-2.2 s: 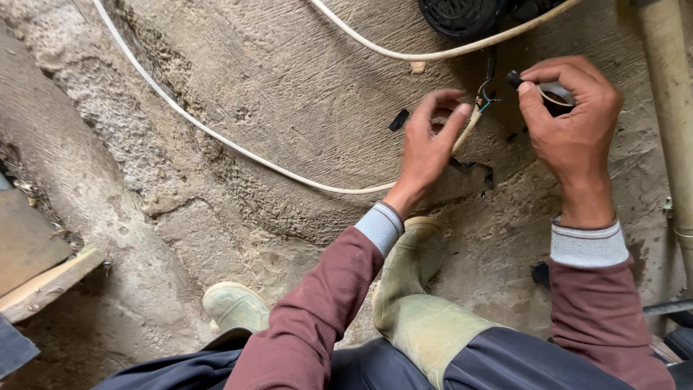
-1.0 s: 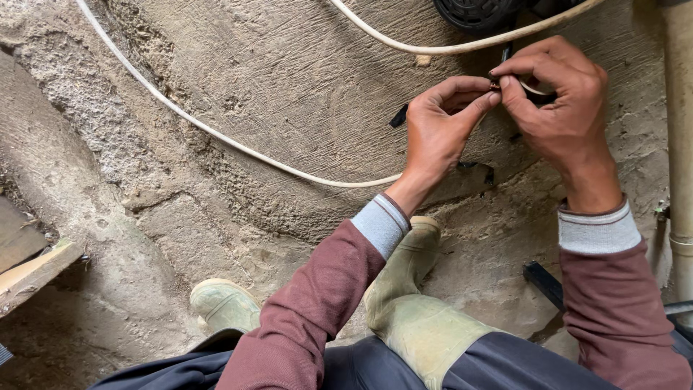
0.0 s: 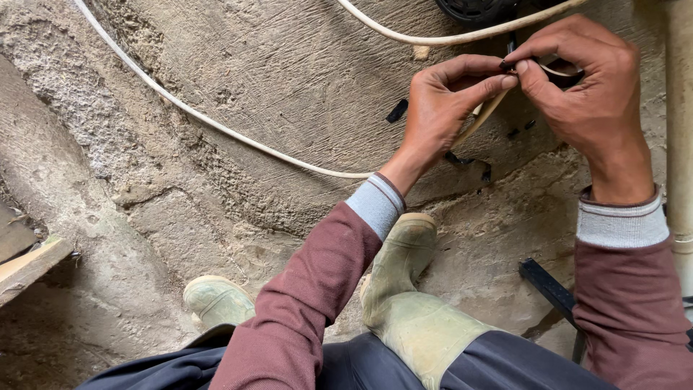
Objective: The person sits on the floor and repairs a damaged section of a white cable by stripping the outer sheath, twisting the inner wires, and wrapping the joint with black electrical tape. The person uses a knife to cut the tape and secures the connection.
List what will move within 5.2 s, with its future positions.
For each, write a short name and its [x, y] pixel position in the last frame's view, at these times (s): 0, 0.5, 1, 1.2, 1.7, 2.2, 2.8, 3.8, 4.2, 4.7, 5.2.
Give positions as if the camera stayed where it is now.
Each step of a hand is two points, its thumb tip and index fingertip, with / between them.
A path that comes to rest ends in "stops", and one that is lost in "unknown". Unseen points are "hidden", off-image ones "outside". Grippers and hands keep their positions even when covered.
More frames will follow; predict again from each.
roll of black electrical tape: [562, 73] [560, 74] [562, 89] [544, 93] [520, 103] [521, 111] [518, 112] [486, 124] [464, 95] [459, 93] [464, 87]
long white cable with stripped end: [249, 142] [249, 142] [253, 144] [254, 144] [256, 142] [249, 139] [247, 141] [230, 129] [214, 123] stops
left hand: [503, 84]/[503, 65] [497, 80]/[497, 73] [502, 77]/[506, 61] [500, 71]/[502, 58] [505, 74]/[507, 58] [494, 79]/[500, 75] [499, 82]/[507, 63] [497, 89]/[507, 78] [486, 111]/[495, 85] [482, 110]/[480, 80] [486, 102]/[481, 70]
right hand: [528, 64]/[519, 63] [527, 70]/[518, 67] [532, 81]/[536, 75] [532, 91]/[535, 82] [532, 79]/[525, 75] [534, 85]/[522, 80] [528, 87]/[517, 82] [503, 117]/[503, 102] [501, 118]/[499, 106] [489, 103]/[496, 89] [490, 98]/[499, 96]

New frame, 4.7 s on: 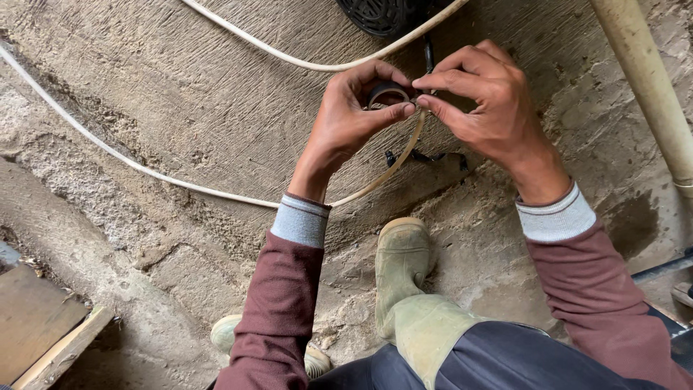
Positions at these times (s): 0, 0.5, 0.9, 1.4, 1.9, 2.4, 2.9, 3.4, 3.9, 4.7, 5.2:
roll of black electrical tape: [389, 101] [392, 94] [408, 67] [407, 60] [411, 54] [419, 55] [432, 50] [440, 53] [452, 68] [418, 108] [408, 105]
long white cable with stripped end: [189, 185] [190, 185] [196, 185] [204, 188] [209, 191] [216, 194] [214, 192] [214, 191] [213, 190] [198, 189] [196, 188]
left hand: [413, 111]/[405, 83] [414, 102]/[405, 73] [410, 84]/[405, 74] [409, 82]/[403, 67] [431, 97]/[416, 92] [427, 92]/[422, 79] [430, 88]/[427, 77] [430, 85]/[429, 75] [426, 82]/[428, 79] [420, 105]/[421, 71] [406, 96]/[407, 70]
right hand: [422, 101]/[422, 87] [424, 95]/[431, 91] [431, 92]/[435, 90] [446, 75]/[429, 69] [435, 77]/[432, 62] [444, 74]/[446, 67] [451, 71]/[446, 61] [454, 79]/[451, 69] [452, 90]/[465, 79] [413, 132]/[426, 129] [426, 91]/[421, 76]

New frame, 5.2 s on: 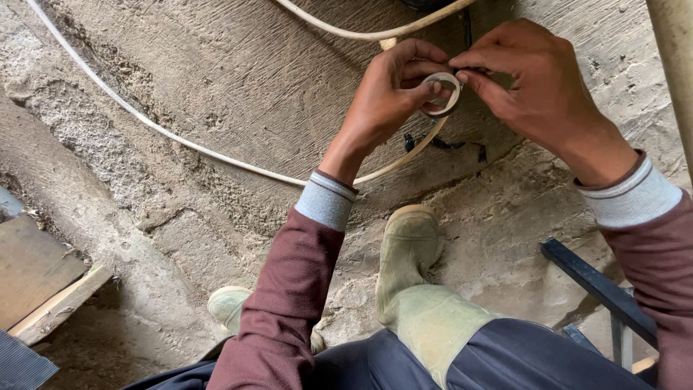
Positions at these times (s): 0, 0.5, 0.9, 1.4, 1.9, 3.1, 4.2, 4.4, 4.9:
roll of black electrical tape: [439, 94] [437, 87] [436, 78] [424, 75] [416, 73] [415, 74] [383, 63] stops
long white cable with stripped end: [217, 155] [215, 156] [220, 157] [224, 161] [226, 163] [229, 163] stops
left hand: [438, 83]/[442, 57] [440, 90]/[433, 74] [441, 107]/[431, 84] [438, 100]/[426, 82] [428, 98]/[416, 86] [424, 103]/[411, 91] [392, 89]/[383, 75] stops
right hand: [462, 80]/[459, 63] [464, 77]/[472, 70] [458, 73]/[469, 69] [451, 81]/[462, 70] [457, 73]/[455, 68] [458, 67]/[453, 63] [461, 76]/[468, 73] [463, 76]/[468, 76] [472, 75]/[473, 75]

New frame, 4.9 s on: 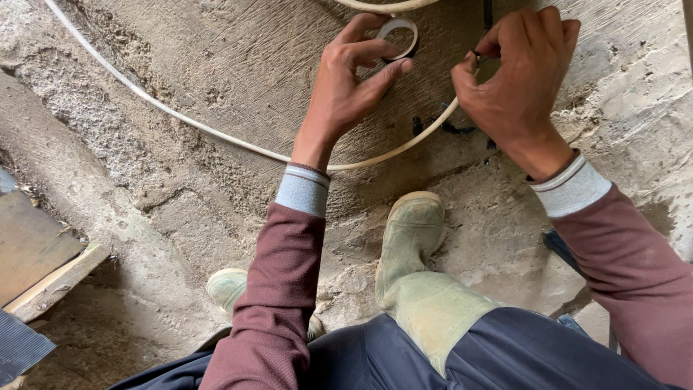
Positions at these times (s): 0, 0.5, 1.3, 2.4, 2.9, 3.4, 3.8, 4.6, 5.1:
long white cable with stripped end: [232, 140] [235, 141] [234, 158] [241, 143] [240, 134] [227, 132] [223, 131] [212, 122] [213, 121]
small piece of cream cable sheath: hidden hidden [463, 77] hidden hidden [490, 81] [492, 81] [492, 78] [494, 75]
left hand: [408, 67]/[398, 56] [408, 67]/[398, 56] [403, 68]/[396, 59] [479, 70]/[484, 48] [496, 67]/[498, 61] [480, 61]/[474, 57] [477, 62]/[471, 50] [472, 62]/[468, 53] [468, 59]/[465, 60]
right hand: [490, 60]/[492, 60] [495, 52]/[505, 56] [481, 68]/[485, 53] [557, 25]/[562, 48] [509, 79]/[516, 63] [501, 68]/[501, 64] [493, 64]/[491, 62] [490, 56]/[488, 50] [489, 54]/[488, 50]

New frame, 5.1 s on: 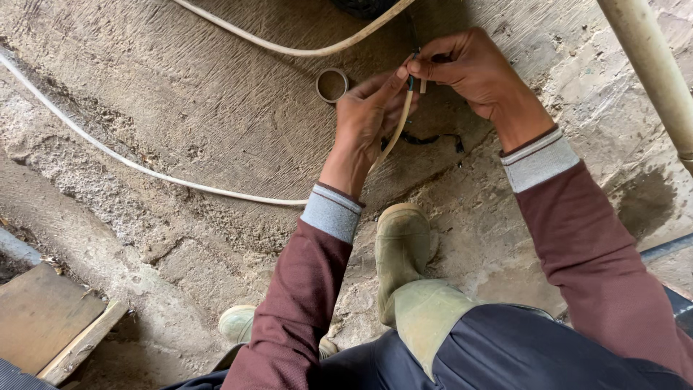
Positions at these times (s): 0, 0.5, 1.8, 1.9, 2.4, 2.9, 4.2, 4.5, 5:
long white cable with stripped end: [179, 181] [183, 181] [173, 186] [171, 188] [162, 187] stops
small piece of cream cable sheath: [423, 85] [422, 85] [429, 70] [432, 67] [426, 69] [425, 48] [426, 71] [428, 78] [425, 93]
left hand: [397, 77]/[400, 77] [397, 80]/[401, 84] [412, 81]/[408, 68] [411, 78]/[398, 60] [421, 84]/[421, 67] [416, 63]/[416, 36] [420, 65]/[422, 57] [418, 68]/[421, 61] [427, 93]/[421, 80]
right hand: [412, 69]/[412, 65] [407, 69]/[414, 66] [426, 79]/[426, 72] [429, 79]/[432, 70] [426, 83]/[428, 74] [427, 67]/[427, 53] [432, 73]/[431, 45] [431, 78]/[430, 55] [429, 93]/[426, 75]

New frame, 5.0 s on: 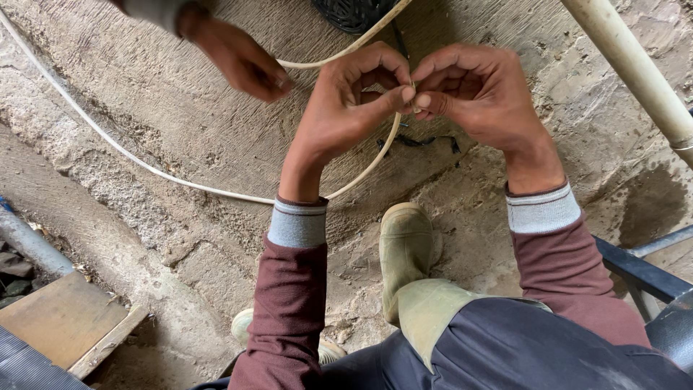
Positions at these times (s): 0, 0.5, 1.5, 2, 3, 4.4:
long white cable with stripped end: [179, 180] [179, 180] [179, 180] [196, 183] [202, 180] [193, 181]
small piece of cream cable sheath: [414, 95] [411, 101] [412, 90] [418, 82] [413, 74] [429, 62]
left hand: [414, 95]/[409, 84] [402, 94]/[403, 83] [406, 83]/[398, 59] [400, 84]/[392, 77] [407, 86]/[400, 81] [414, 81]/[422, 76]
right hand: [418, 95]/[415, 80] [416, 100]/[412, 82] [414, 85]/[413, 78] [421, 84]/[425, 78] [416, 80]/[423, 65] [423, 76]/[431, 68]

